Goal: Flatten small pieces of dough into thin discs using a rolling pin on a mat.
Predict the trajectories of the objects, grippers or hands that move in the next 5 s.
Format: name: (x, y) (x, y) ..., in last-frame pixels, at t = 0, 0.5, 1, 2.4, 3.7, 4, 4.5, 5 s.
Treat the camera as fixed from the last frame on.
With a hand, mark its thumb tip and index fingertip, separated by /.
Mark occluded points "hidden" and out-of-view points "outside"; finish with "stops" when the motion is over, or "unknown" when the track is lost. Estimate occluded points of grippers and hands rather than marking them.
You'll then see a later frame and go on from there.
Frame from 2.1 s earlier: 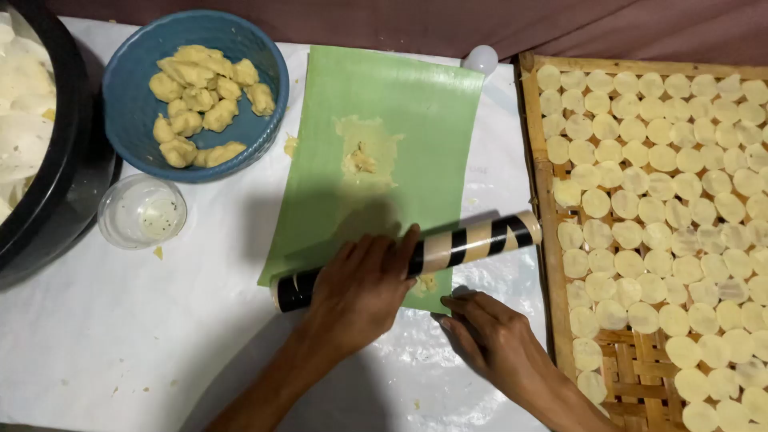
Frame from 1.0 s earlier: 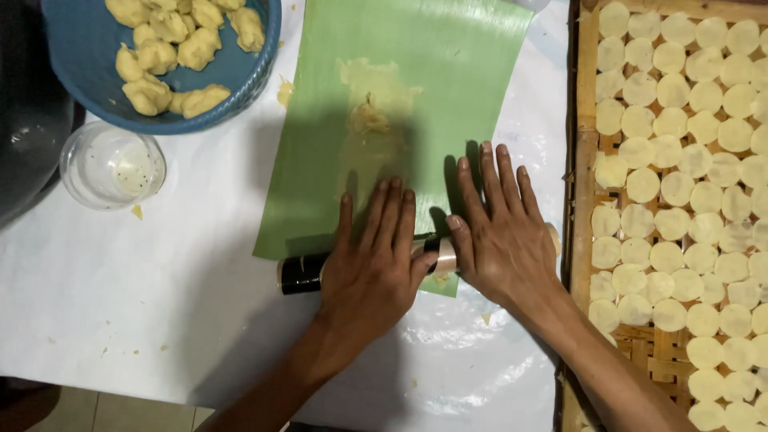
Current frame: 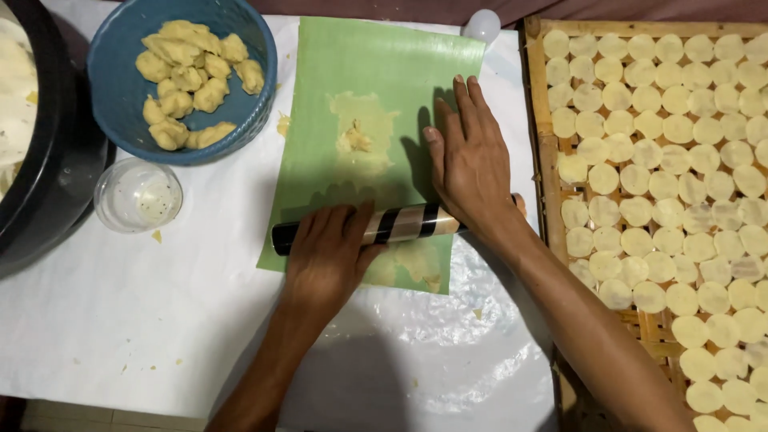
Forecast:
black-striped wooden rolling pin: (398, 223) (398, 233) (415, 281) (385, 225) (380, 203) (388, 197) (373, 219) (389, 233)
small crumpled dough lump: (354, 138) (354, 138) (354, 138) (354, 138) (360, 165) (359, 183) (428, 225) (362, 170)
left hand: (388, 246)/(370, 206) (392, 218)/(365, 176) (409, 324)/(386, 275) (381, 215)/(348, 160) (352, 191)/(329, 147) (352, 195)/(352, 176) (317, 191)/(271, 156) (387, 257)/(365, 223)
right hand: (429, 128)/(440, 102) (418, 181)/(432, 136) (445, 301)/(461, 250) (416, 195)/(426, 147) (364, 165)/(357, 157) (358, 181)/(355, 175) (432, 234)/(424, 216) (416, 303)/(403, 270)

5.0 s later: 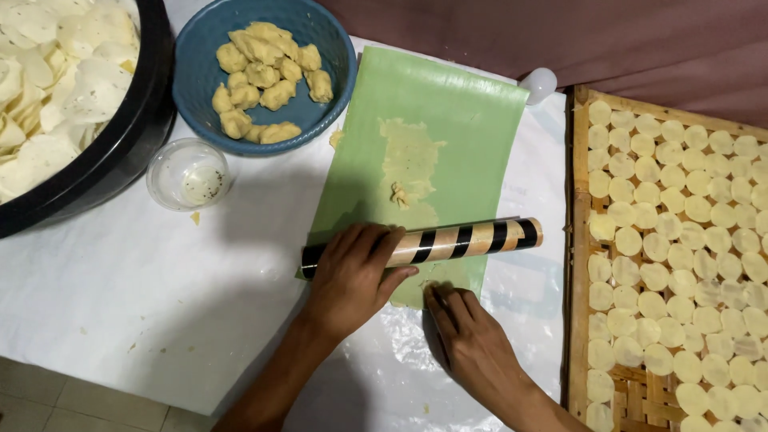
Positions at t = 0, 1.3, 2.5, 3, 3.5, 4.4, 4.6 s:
black-striped wooden rolling pin: (421, 246) (425, 260) (427, 312) (425, 321) (431, 260) (434, 340) (431, 353)
left hand: (416, 269)/(401, 233) (413, 271)/(409, 221) (399, 353)/(398, 314) (374, 325)/(407, 296) (438, 219)/(418, 175) (386, 347)/(402, 329) (381, 360)/(400, 335)
right hand: (434, 319)/(428, 284) (450, 266)/(468, 218) (461, 359)/(471, 320) (479, 359)/(497, 317) (469, 240)/(483, 203) (471, 353)/(474, 322) (495, 320)/(507, 295)

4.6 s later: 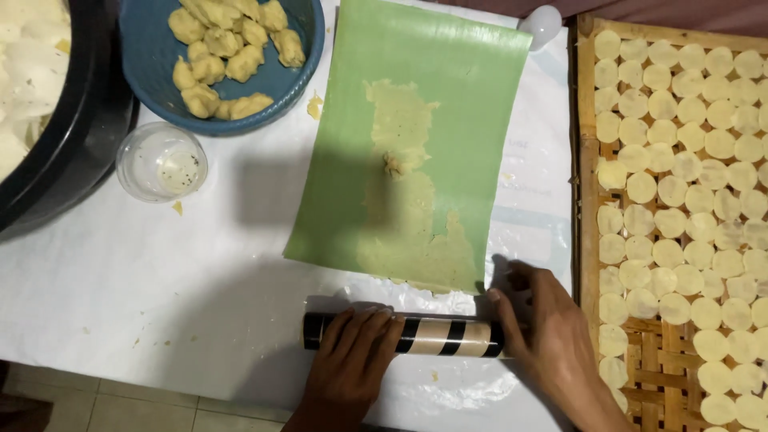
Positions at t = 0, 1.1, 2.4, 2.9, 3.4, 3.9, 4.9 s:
black-striped wooden rolling pin: (432, 336) (416, 325) (409, 327) (414, 334) (439, 329) (425, 240) (434, 177)
green rectangular mat: (408, 146) (416, 140) (408, 134) (413, 127) stops
left hand: (381, 347)/(399, 319) (399, 285)/(370, 270) (392, 284)/(362, 268) (394, 301)/(379, 289) (418, 345)/(410, 296) (422, 264)/(407, 218) (432, 148)/(400, 90)
right hand: (499, 297)/(512, 269) (486, 269)/(491, 269) (434, 267)/(428, 278) (469, 246)/(471, 237) (477, 240)/(456, 196) (501, 226)/(504, 212) (468, 121)/(482, 82)

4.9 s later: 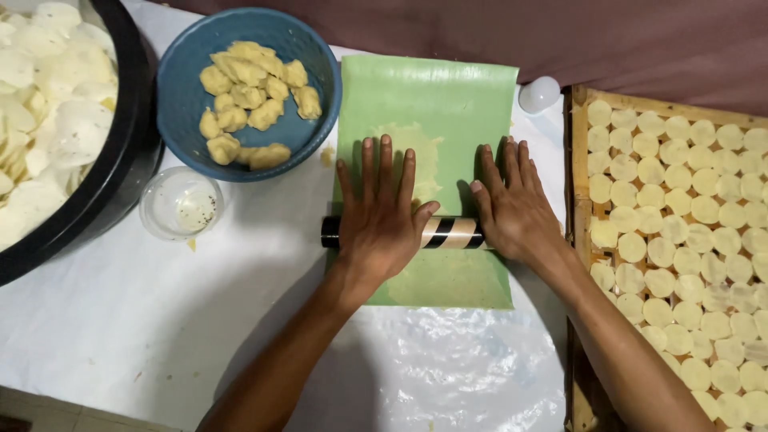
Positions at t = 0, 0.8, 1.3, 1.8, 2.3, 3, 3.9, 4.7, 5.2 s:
black-striped wooden rolling pin: (439, 233) (408, 310) (437, 417) (446, 418) (428, 386) (424, 365) (435, 326) (438, 319) (433, 299)
green rectangular mat: (426, 180) (426, 180) (426, 180) (402, 195) (398, 256) stops
small crumpled dough lump: hidden (456, 195) (456, 270) (456, 270) (431, 341) (440, 329) hidden hidden hidden
left hand: (438, 207)/(410, 154) (378, 321)/(381, 297) (386, 421)/(399, 388) (395, 420)/(407, 394) (358, 409)/(406, 365) (355, 401)/(411, 346) (423, 306)/(403, 252) (430, 309)/(401, 246) (432, 323)/(414, 283)
right hand: (472, 183)/(485, 148) (466, 199)/(455, 185) (498, 204)/(508, 179) (482, 127)/(491, 119) (436, 336)/(428, 322) (474, 330)/(476, 316) (459, 307)/(475, 249) (474, 279)/(482, 232) (505, 210)/(490, 203)

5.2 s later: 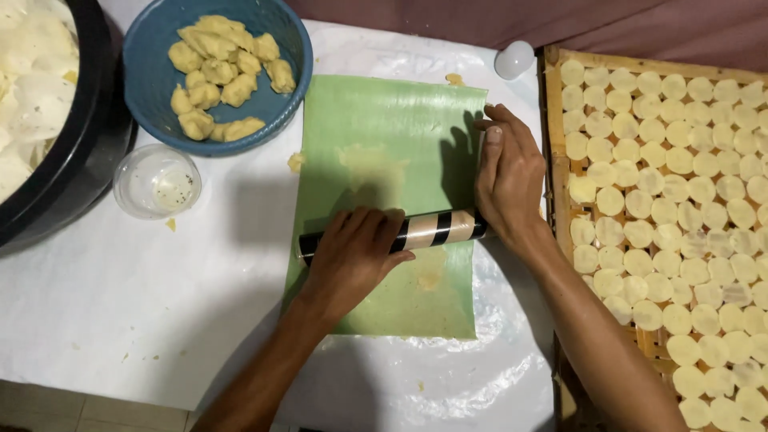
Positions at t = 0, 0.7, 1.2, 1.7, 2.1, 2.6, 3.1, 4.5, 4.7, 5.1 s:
black-striped wooden rolling pin: (420, 230) (417, 221) (415, 209) (418, 256) (416, 269) (422, 247) (423, 241) (422, 262) (419, 279) (424, 265)
left hand: (419, 253)/(401, 216) (410, 204)/(397, 151) (406, 167)/(384, 125) (401, 282)/(397, 234) (407, 278)/(402, 233) (422, 228)/(414, 176) (427, 216)/(414, 167) (418, 272)/(404, 219) (418, 311)/(402, 251) (424, 282)/(405, 225)
right hand: (489, 136)/(475, 133) (447, 195)/(456, 152) (446, 160)/(462, 120) (447, 272)/(453, 228) (440, 294)/(455, 250) (454, 251)/(475, 203) (458, 223)/(479, 183) (454, 270)/(468, 223) (446, 316)/(462, 265) (443, 288)/(466, 236)

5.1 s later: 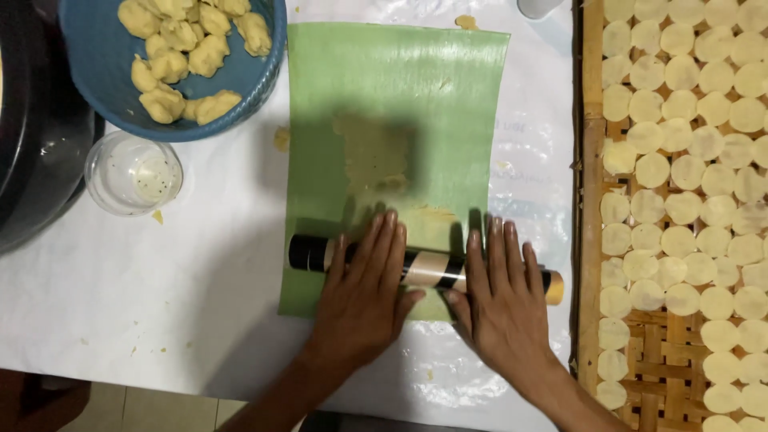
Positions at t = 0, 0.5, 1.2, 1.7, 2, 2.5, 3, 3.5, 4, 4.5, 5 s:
black-striped wooden rolling pin: (426, 269) (414, 259) (424, 202) (431, 175) (422, 202) (418, 267) (415, 226) (416, 229) (408, 230) (415, 233) (422, 227)
green rectangular mat: (390, 170) (390, 170) (390, 170) (390, 170) (391, 182) (394, 233) stops
flat yellow dough scrap: (281, 138) (281, 138) (281, 138) (281, 138) (281, 138) (281, 138) (281, 138) (276, 155) hidden hidden hidden
small yellow dough scrap: (466, 22) (466, 22) (466, 22) (466, 22) (466, 22) (466, 22) (466, 22) (466, 22) (449, 48) hidden hidden
left hand: (426, 289)/(402, 226) (424, 243)/(400, 184) (446, 148)/(410, 79) (440, 112)/(416, 80) (410, 221)/(410, 187) (415, 276)/(395, 227) (414, 202)/(392, 147) (418, 199)/(395, 148) (424, 207)/(402, 159) (425, 211)/(402, 163) (422, 212)/(396, 163)
right hand: (448, 292)/(472, 233) (442, 252)/(463, 194) (461, 171)/(473, 120) (468, 101)/(503, 58) (473, 110)/(495, 61) (436, 280)/(450, 226) (408, 182)/(412, 137) (288, 165)/(289, 146) (462, 53)/(455, 47) (469, 28)/(479, 29) (545, 16)/outside

